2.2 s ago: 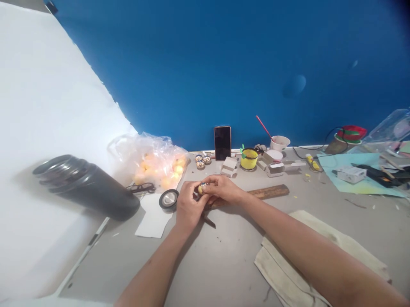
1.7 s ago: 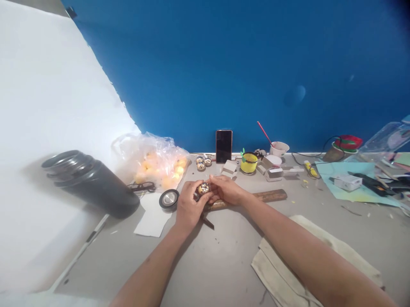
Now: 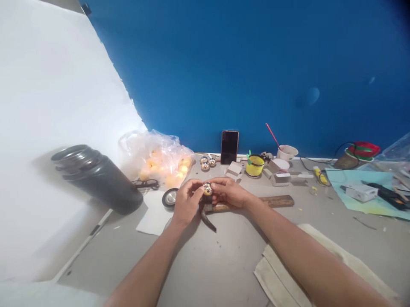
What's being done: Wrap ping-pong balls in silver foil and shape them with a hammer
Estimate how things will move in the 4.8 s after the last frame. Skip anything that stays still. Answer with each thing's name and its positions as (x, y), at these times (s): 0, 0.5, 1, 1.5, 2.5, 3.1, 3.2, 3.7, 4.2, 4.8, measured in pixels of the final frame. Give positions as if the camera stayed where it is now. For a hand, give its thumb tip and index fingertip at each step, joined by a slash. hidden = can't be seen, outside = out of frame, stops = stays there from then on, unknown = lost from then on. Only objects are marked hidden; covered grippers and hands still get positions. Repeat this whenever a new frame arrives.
left hand: (205, 187)/(204, 186) (206, 187)/(205, 187) (211, 190)/(208, 182) (210, 192)/(206, 185) (207, 188)/(210, 184) (208, 190)/(210, 185) (208, 190)/(209, 185) (207, 189)/(204, 182) (208, 188)/(205, 180) (209, 195)/(209, 187)
right hand: (211, 185)/(205, 184) (211, 184)/(209, 190) (213, 180)/(211, 188) (210, 183)/(209, 192) (212, 180)/(211, 190) (212, 179)/(210, 187) (211, 179)/(210, 187) (212, 171)/(208, 187) (207, 181)/(209, 190) (211, 183)/(211, 191)

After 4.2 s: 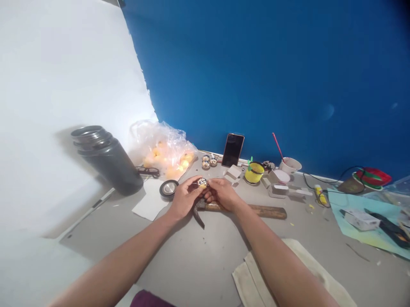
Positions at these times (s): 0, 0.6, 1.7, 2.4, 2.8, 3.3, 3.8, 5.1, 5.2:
left hand: (204, 186)/(202, 178) (204, 192)/(205, 185) (199, 179)/(200, 176) (203, 184)/(200, 178) (204, 188)/(203, 182) (205, 187)/(202, 178) (204, 186)/(202, 182) (201, 192)/(202, 177) (200, 191)/(203, 178)
right hand: (204, 179)/(204, 188) (208, 181)/(206, 189) (204, 197)/(203, 202) (199, 190)/(201, 183) (203, 194)/(205, 184) (202, 194)/(204, 185) (201, 193)/(203, 185) (207, 186)/(206, 187) (206, 186)/(205, 188)

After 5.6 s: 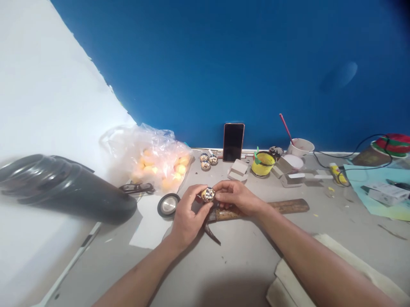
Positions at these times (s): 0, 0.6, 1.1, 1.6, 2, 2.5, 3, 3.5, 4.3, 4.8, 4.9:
right hand: (215, 198)/(213, 195) (216, 194)/(211, 187) (214, 202)/(211, 187) (214, 203)/(210, 190) (213, 203)/(210, 189) (212, 203)/(207, 191) (209, 199)/(207, 192) (207, 202)/(204, 194) (207, 202)/(204, 195) (211, 196)/(206, 193) (211, 195)/(207, 191)

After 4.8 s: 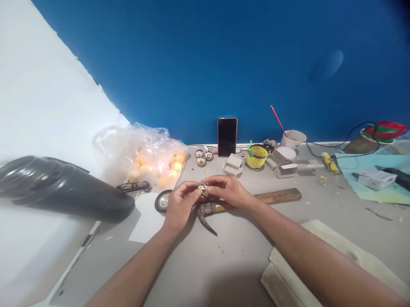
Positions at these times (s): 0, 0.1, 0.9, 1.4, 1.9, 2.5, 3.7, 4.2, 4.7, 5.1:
right hand: (205, 190)/(201, 187) (205, 189)/(202, 186) (208, 188)/(203, 187) (208, 190)/(203, 187) (208, 189)/(203, 185) (209, 192)/(203, 183) (206, 191)/(201, 183) (205, 191)/(199, 185) (206, 187)/(202, 177) (205, 191)/(203, 182)

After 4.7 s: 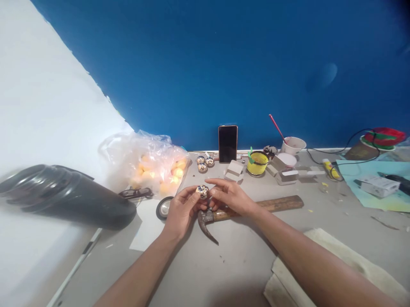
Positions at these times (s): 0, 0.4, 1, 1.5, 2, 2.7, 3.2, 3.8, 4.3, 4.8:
orange ping-pong ball with silver covering: (202, 192) (206, 190) (202, 195) (204, 194) (205, 196) (206, 196) (207, 197) (208, 198) (209, 196) (209, 200)
left hand: (201, 193)/(201, 190) (202, 194)/(202, 187) (208, 199)/(203, 189) (208, 201)/(202, 189) (210, 203)/(205, 189) (206, 201)/(206, 190) (207, 202)/(208, 190) stops
right hand: (208, 194)/(204, 183) (206, 198)/(205, 189) (208, 206)/(205, 192) (208, 194)/(207, 194) (208, 193)/(206, 196) (208, 194)/(207, 196) (208, 196)/(210, 199) (209, 197)/(211, 199) (212, 188)/(212, 195) (211, 191)/(212, 197)

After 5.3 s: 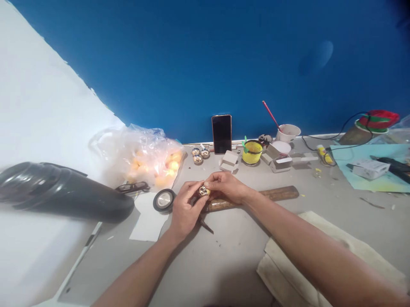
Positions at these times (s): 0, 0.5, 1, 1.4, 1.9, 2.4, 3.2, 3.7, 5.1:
right hand: (204, 184)/(208, 187) (205, 179)/(209, 184) (204, 181)/(208, 187) (203, 184)/(207, 187) (202, 183)/(207, 186) (203, 179)/(206, 187) (200, 181)/(205, 189) (200, 183)/(205, 189) (223, 171)/(216, 166)

